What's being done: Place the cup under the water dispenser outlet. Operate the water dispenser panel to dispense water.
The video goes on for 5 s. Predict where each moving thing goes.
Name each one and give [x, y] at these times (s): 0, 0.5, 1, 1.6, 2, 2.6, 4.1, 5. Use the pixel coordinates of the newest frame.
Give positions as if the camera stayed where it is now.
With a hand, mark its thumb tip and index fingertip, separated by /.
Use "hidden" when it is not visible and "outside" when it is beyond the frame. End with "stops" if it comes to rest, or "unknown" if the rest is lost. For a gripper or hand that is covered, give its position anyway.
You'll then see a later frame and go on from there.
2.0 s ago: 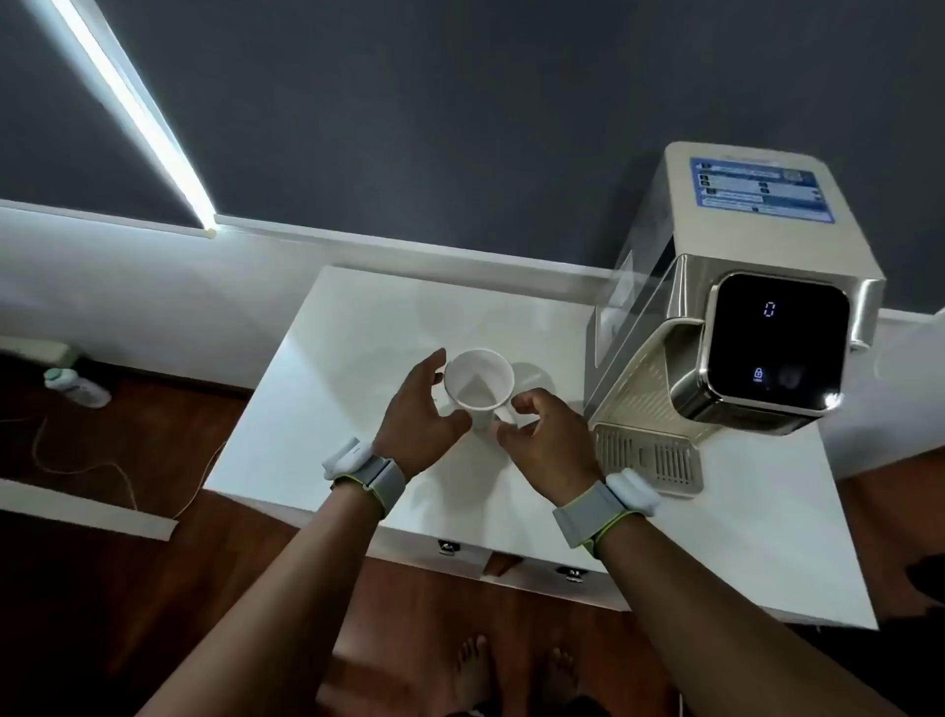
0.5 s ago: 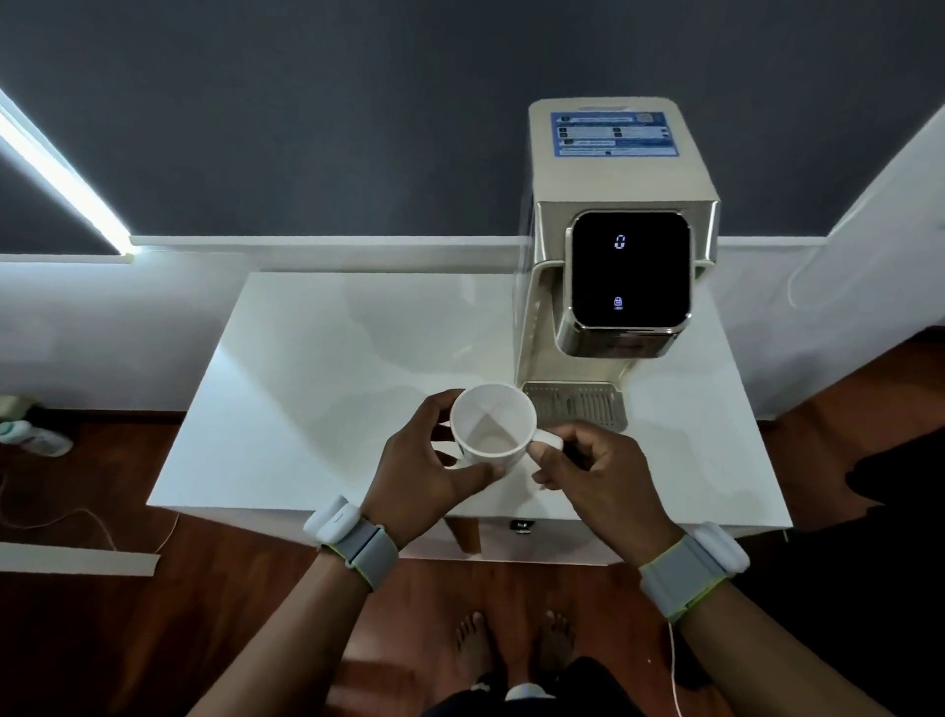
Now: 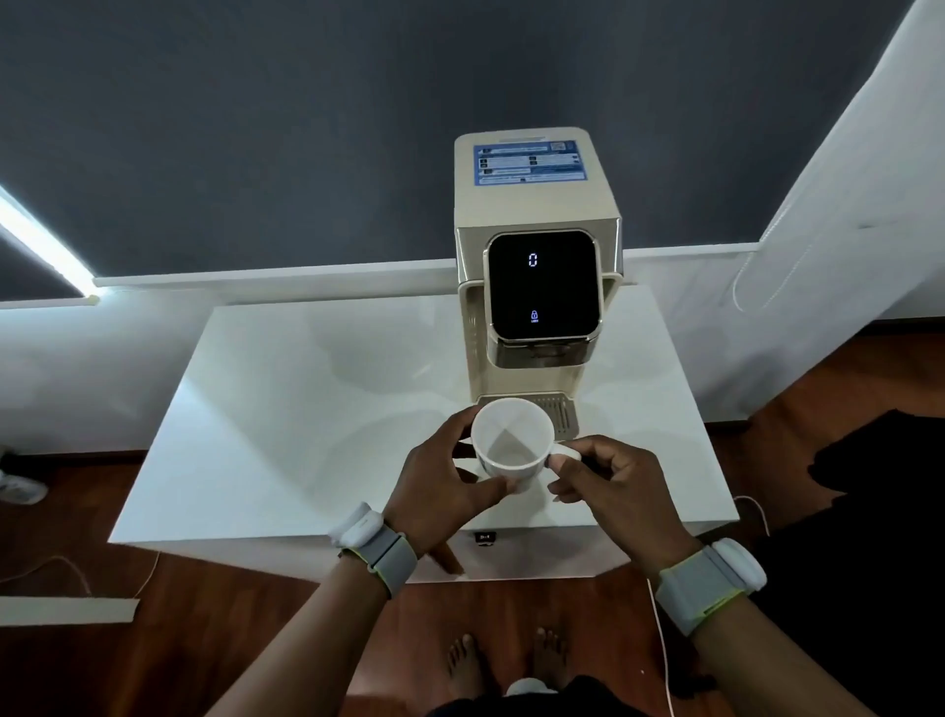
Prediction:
white cup with handle: [512, 441] [535, 405] stops
left hand: [518, 482]/[495, 403] [535, 441]/[513, 377] [540, 430]/[517, 376] [503, 413]/[483, 363] [502, 326]/[486, 310] [530, 295]/[487, 294] [534, 299]/[485, 295] [539, 288]/[487, 288]
right hand: [559, 460]/[554, 457] [578, 420]/[574, 419] [575, 410]/[571, 407] [574, 405]/[570, 401] stops

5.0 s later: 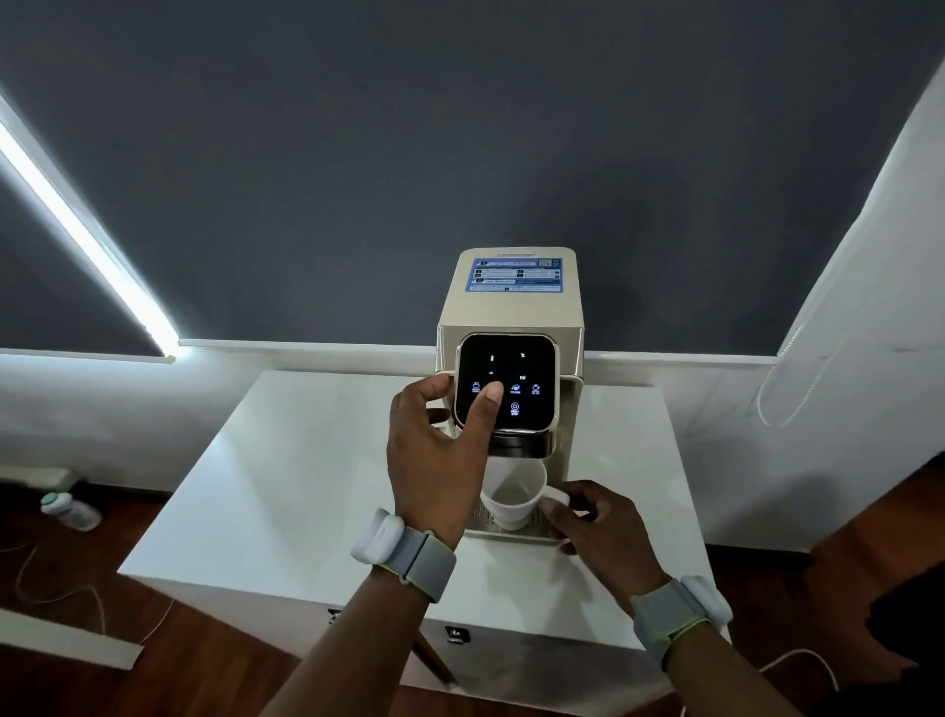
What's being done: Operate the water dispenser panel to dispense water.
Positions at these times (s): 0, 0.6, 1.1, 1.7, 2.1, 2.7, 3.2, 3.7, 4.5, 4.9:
left hand: [491, 383]/[453, 378] [515, 389]/[460, 381] [519, 391]/[463, 381] [454, 341]/[439, 355] [468, 297]/[453, 294] [465, 288]/[470, 292] [461, 290]/[473, 291] stops

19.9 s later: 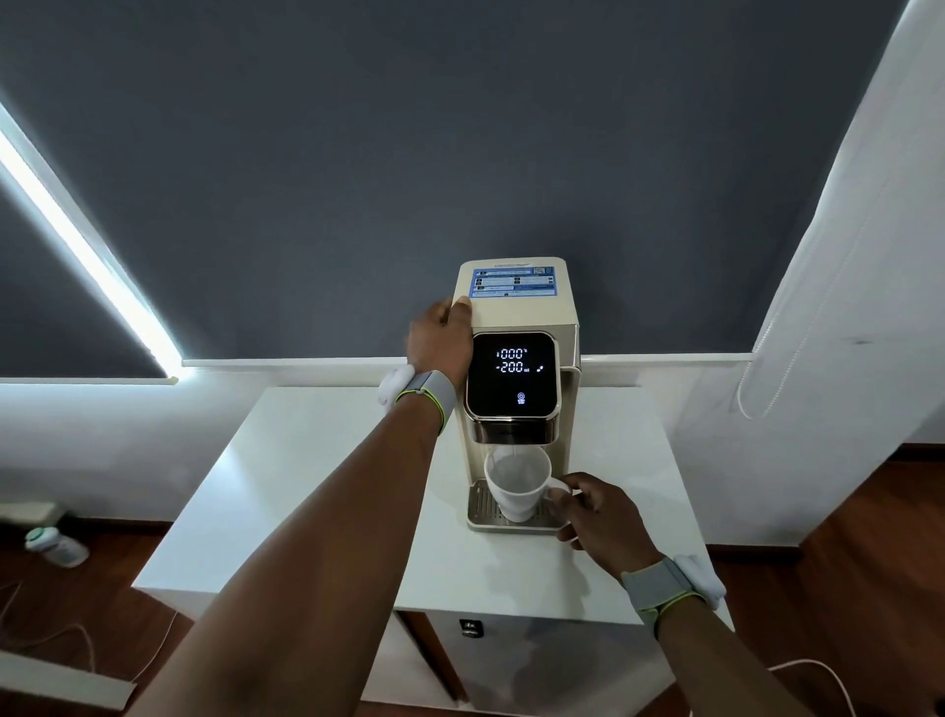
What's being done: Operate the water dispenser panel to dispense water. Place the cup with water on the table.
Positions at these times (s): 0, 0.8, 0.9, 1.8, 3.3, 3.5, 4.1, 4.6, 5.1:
white cup with handle: [517, 480] [517, 480] [517, 480] [517, 480] [515, 478] [515, 477] [529, 503] [559, 525] [668, 598]
left hand: [457, 300]/[470, 308] [458, 301]/[469, 326] [458, 302]/[470, 327] [460, 299]/[469, 306] [460, 300]/[472, 320] [462, 299]/[470, 328] [449, 442]/[463, 447] [529, 498]/[550, 493] [661, 681]/[662, 559]
right hand: [552, 488]/[549, 494] [552, 489]/[550, 496] [553, 489]/[550, 497] [554, 490]/[553, 497] [550, 485]/[540, 502] [548, 487]/[535, 507] [563, 522]/[549, 548] [604, 546]/[580, 576] [746, 637]/[723, 703]

